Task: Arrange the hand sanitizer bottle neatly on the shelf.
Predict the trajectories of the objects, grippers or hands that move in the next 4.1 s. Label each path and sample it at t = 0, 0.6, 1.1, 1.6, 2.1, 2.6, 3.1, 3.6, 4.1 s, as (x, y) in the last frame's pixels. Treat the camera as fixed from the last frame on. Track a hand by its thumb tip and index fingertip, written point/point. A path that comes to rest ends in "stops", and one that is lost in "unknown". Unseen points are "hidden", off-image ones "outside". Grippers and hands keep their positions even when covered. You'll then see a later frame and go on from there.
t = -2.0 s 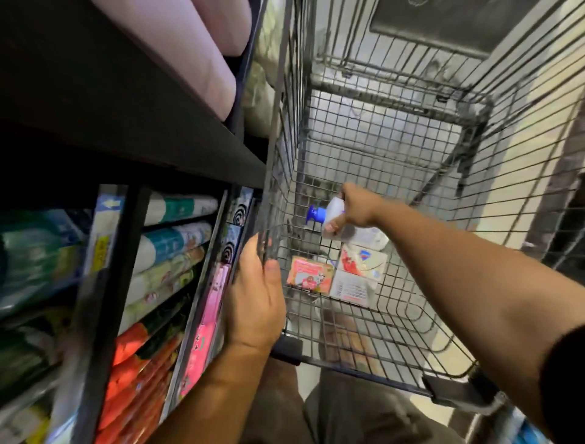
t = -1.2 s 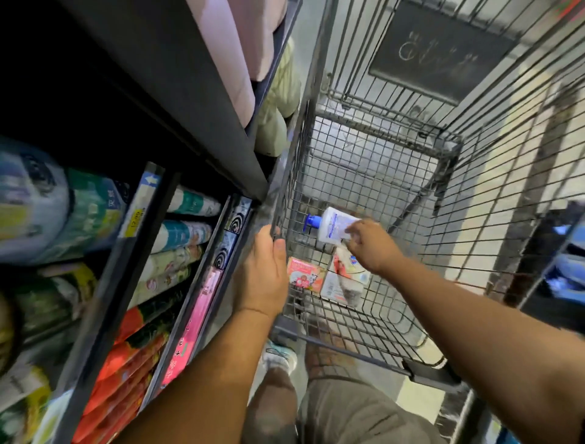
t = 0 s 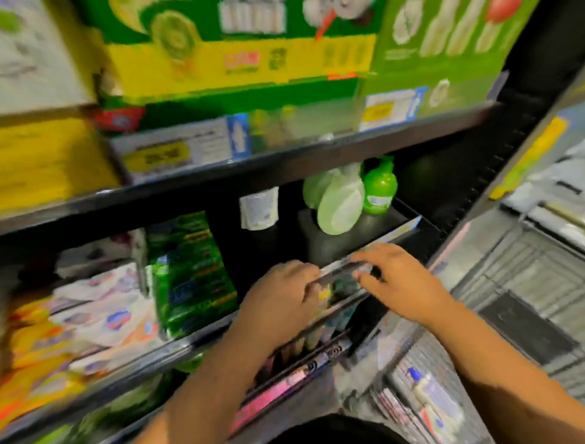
white bottle with blue pump: (259, 207) (259, 207) (264, 208) (308, 228) (341, 269) (294, 273) (292, 277) (298, 284) (279, 298)
left hand: (315, 280)/(317, 271) (277, 279)/(269, 287) (275, 275)/(265, 288) (286, 275)/(274, 272) (344, 290)/(320, 257) (299, 277)/(305, 269) (293, 270)/(286, 271) (302, 277)/(298, 268) (256, 275)/(291, 271)
right hand: (353, 275)/(349, 263) (277, 223)/(287, 199) (252, 214)/(267, 195) (299, 245)/(306, 215) (342, 250)/(326, 238) (307, 268)/(298, 256) (313, 270)/(310, 263) (316, 263)/(310, 248) (310, 264)/(301, 257)

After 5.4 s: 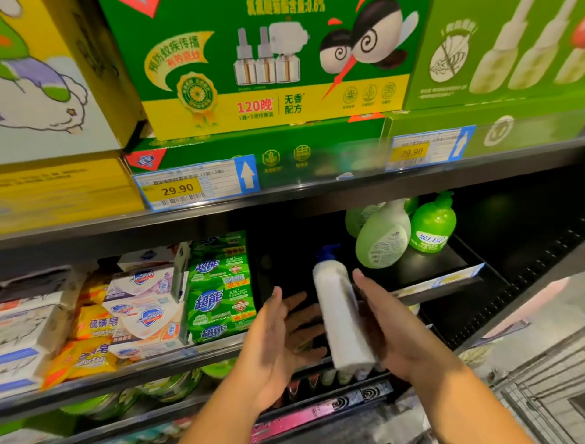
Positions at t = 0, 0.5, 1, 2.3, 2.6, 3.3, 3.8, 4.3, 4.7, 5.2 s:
white bottle with blue pump: (341, 311) (267, 315) (301, 302) (320, 245) (304, 225) stops
pale green teardrop pump bottle: (383, 236) (383, 236) (383, 236) (383, 236) (383, 236) (389, 241) (391, 248) (406, 311) (362, 322) (302, 309)
left hand: (288, 287)/(316, 296) (280, 289)/(315, 288) (284, 285)/(311, 284) (319, 301)/(305, 303) (316, 299)/(305, 303) (317, 303)/(304, 307) (318, 305)/(306, 308) (330, 308)/(336, 299) (350, 309)/(348, 286) (288, 288)/(316, 285)
right hand: (353, 268)/(325, 286) (338, 272)/(321, 265) (326, 293)/(323, 271) (317, 267)/(335, 239) (308, 234)/(321, 215) (390, 228)/(384, 234) (374, 255)/(392, 239) (404, 302)/(393, 283) (360, 306)/(357, 288) (356, 293)/(344, 283)

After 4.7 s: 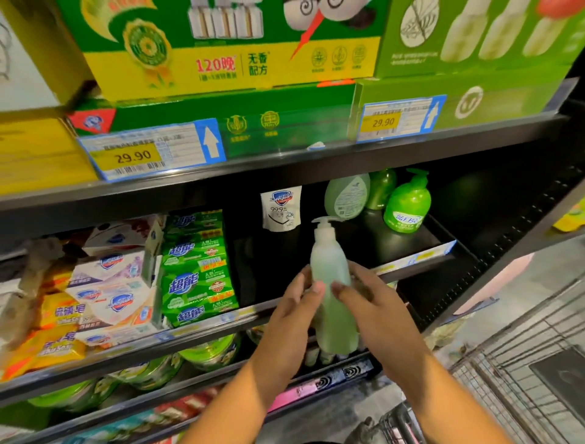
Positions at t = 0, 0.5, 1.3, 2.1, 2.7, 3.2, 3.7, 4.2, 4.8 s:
pale green teardrop pump bottle: (333, 293) (282, 286) (291, 288) (289, 261) (298, 279) (327, 284) (338, 291) (354, 311) (293, 305)
left hand: (324, 284)/(324, 263) (263, 267)/(292, 264) (275, 257)/(298, 260) (253, 237)/(288, 232) (267, 250)/(302, 253) (325, 316)/(319, 263) (340, 305)/(327, 255) (332, 271)/(344, 297) (266, 259)/(319, 276)
right hand: (336, 283)/(332, 265) (330, 268)/(318, 258) (303, 285)/(318, 265) (306, 286)/(309, 277) (319, 277)/(315, 267) (337, 314)/(343, 267) (350, 320)/(351, 259) (361, 288)/(353, 284) (352, 280)/(340, 272)

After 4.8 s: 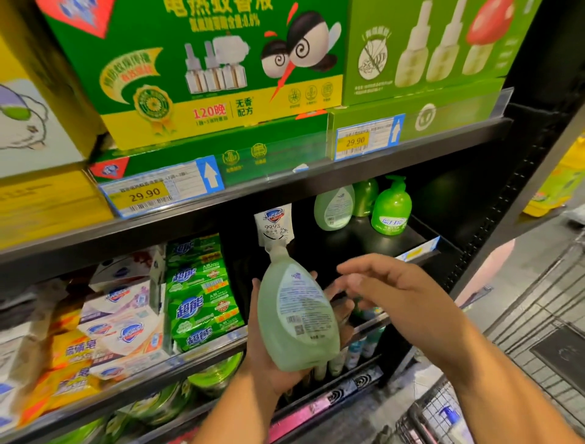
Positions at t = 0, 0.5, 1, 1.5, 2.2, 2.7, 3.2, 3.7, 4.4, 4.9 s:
pale green teardrop pump bottle: (296, 312) (344, 305) (364, 278) (308, 242) (279, 249) stops
pale green teardrop pump bottle: (335, 207) (335, 207) (335, 207) (335, 207) (335, 207) (337, 205) (340, 220) (377, 242) (316, 296) (318, 276)
left hand: (266, 273)/(317, 283) (268, 254)/(313, 268) (287, 295)/(290, 291) (290, 311)/(287, 307) (289, 308)/(288, 312) (289, 306)/(288, 311) (288, 307)/(289, 312) (308, 283)/(310, 274) (304, 283)/(314, 278) (304, 264)/(321, 276)
right hand: (346, 281)/(334, 275) (361, 269)/(332, 285) (379, 255)/(343, 265) (297, 249)/(312, 225) (287, 257)/(286, 228) (331, 221)/(352, 184) (332, 234)/(347, 215) (374, 265)/(379, 232) (341, 294)/(340, 280) (324, 312)/(327, 272)

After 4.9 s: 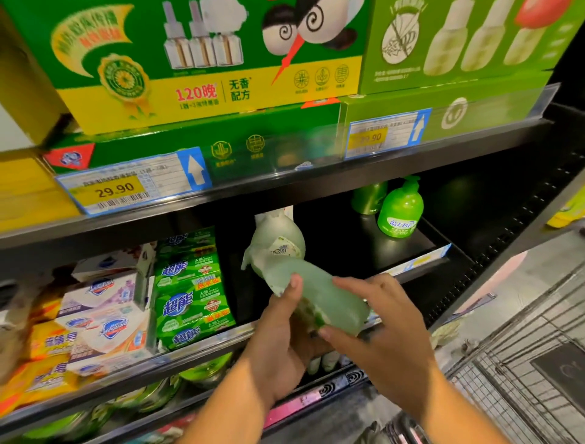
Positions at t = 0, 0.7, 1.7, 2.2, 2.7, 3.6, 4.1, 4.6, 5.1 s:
pale green teardrop pump bottle: (315, 295) (321, 317) (354, 322) (363, 319) (315, 308) (403, 253) (347, 220) (332, 205) (330, 207)
left hand: (302, 272)/(320, 282) (303, 330)/(303, 289) (329, 291)/(330, 277) (323, 269)/(375, 292) (293, 264)/(334, 278) (313, 307)/(305, 305) (313, 297)/(303, 314) (316, 298)/(301, 315) (313, 292)/(297, 314)
right hand: (320, 328)/(327, 285) (335, 328)/(332, 284) (367, 304)/(365, 277) (377, 287)/(378, 267) (369, 297)/(357, 277) (407, 243)/(390, 237) (334, 224)/(354, 209) (334, 212)/(344, 194) (385, 220)/(414, 193)

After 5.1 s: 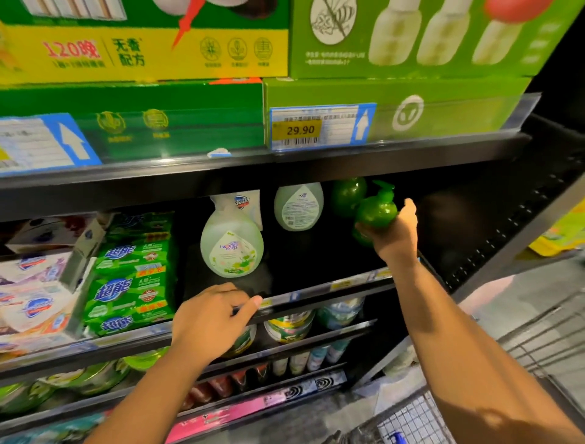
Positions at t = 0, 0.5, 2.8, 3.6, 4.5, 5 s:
bright green round pump bottle: (376, 216) (337, 256) (298, 307) (212, 310) (271, 317) (292, 288)
left hand: (257, 294)/(240, 315) (251, 282)/(256, 293) (243, 277)/(269, 287) (264, 354)/(273, 263) (271, 261)/(307, 289) (280, 261)/(295, 249)
right hand: (353, 226)/(389, 202) (340, 252)/(355, 232) (361, 258)/(320, 268) (290, 359)/(297, 271) (336, 273)/(317, 281) (293, 299)/(321, 245)

